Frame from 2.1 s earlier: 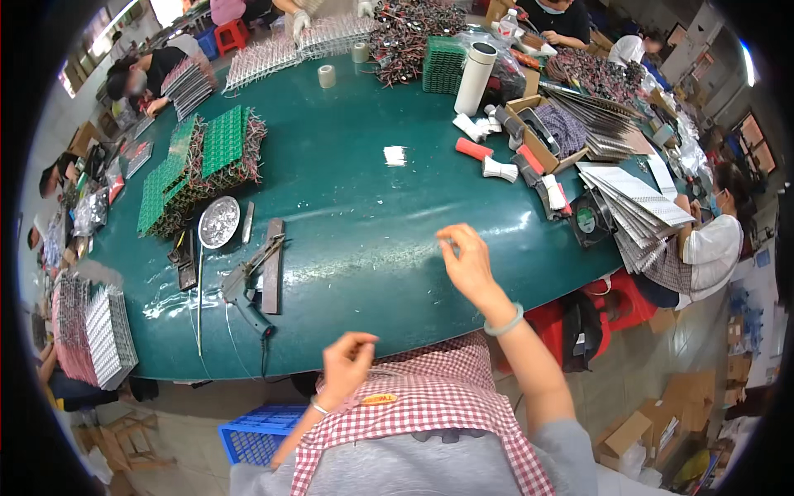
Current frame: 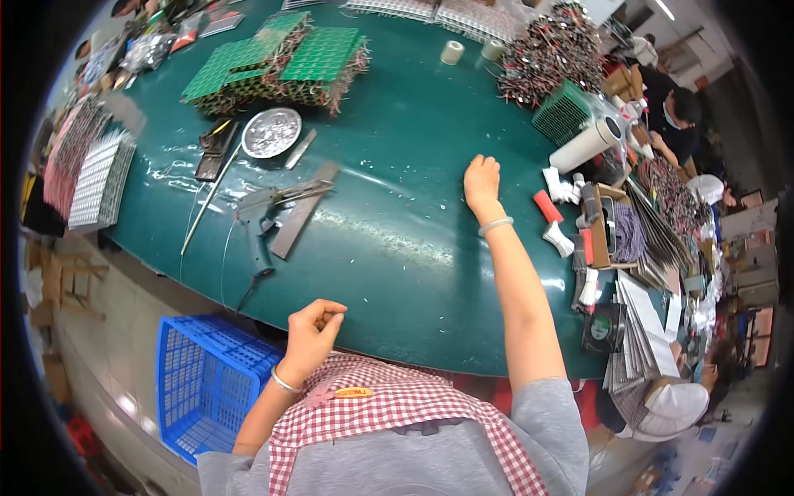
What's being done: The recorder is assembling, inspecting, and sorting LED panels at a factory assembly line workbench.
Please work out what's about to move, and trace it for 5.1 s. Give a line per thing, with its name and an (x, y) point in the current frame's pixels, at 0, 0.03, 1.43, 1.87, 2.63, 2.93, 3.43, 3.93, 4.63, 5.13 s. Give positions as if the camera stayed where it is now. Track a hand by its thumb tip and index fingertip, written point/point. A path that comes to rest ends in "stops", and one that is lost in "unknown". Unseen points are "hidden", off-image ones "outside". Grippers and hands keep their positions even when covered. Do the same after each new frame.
bundle of short white tubes: hidden hidden (451, 267) (454, 265) (435, 262) (435, 262) (435, 262) (434, 262) (444, 250) (429, 252)
left hand: (340, 316)/(342, 311) (347, 317)/(349, 312) (446, 288)/(463, 247) (447, 286)/(465, 246) (448, 267)/(441, 255) (438, 272)/(433, 266) (430, 267)/(428, 264) (433, 285)/(448, 247) (326, 185)/(327, 160) (251, 191)/(246, 186)
right hand: (478, 168)/(481, 162) (476, 167)/(479, 161) (459, 256)/(445, 247) (458, 259)/(445, 251) (423, 270)/(435, 235) (419, 274)/(437, 235) (416, 272)/(401, 278) (439, 255)/(422, 253) (444, 246)/(439, 260) (429, 246)/(421, 261)

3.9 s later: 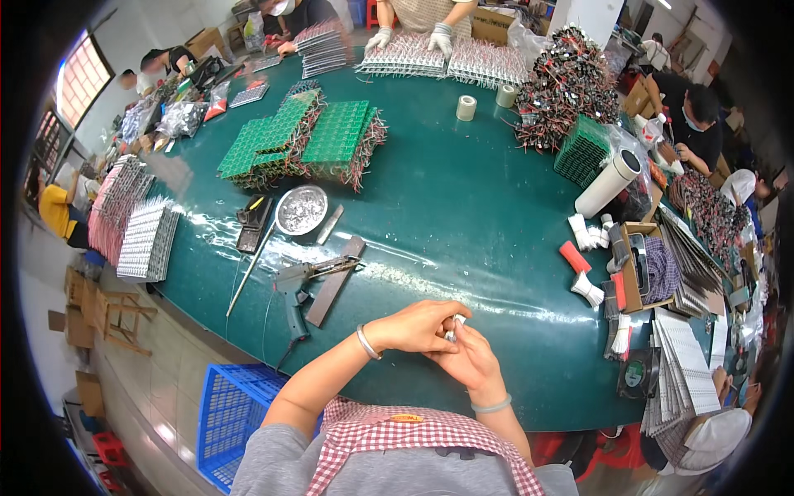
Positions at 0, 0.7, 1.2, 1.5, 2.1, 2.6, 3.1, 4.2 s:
bundle of short white tubes: (454, 329) (461, 317) (448, 320) (447, 318) (441, 325) (454, 345) (431, 364) (453, 343)
thin tan rubber band: hidden hidden hidden hidden (425, 319) (430, 327) (453, 342) hidden
left hand: (453, 350)/(468, 313) (346, 264)/(346, 241) (288, 261)/(284, 256) (284, 250)/(281, 250) (418, 318)/(416, 314) (422, 299)/(417, 318) (448, 348)/(462, 327) (435, 318)/(435, 298)
right hand: (460, 320)/(442, 320) (462, 313)/(457, 327) (447, 314)/(441, 328) (443, 316)/(437, 329) (440, 325)/(421, 331) (450, 347)/(441, 362) (426, 376)/(424, 367) (449, 349)/(440, 345)

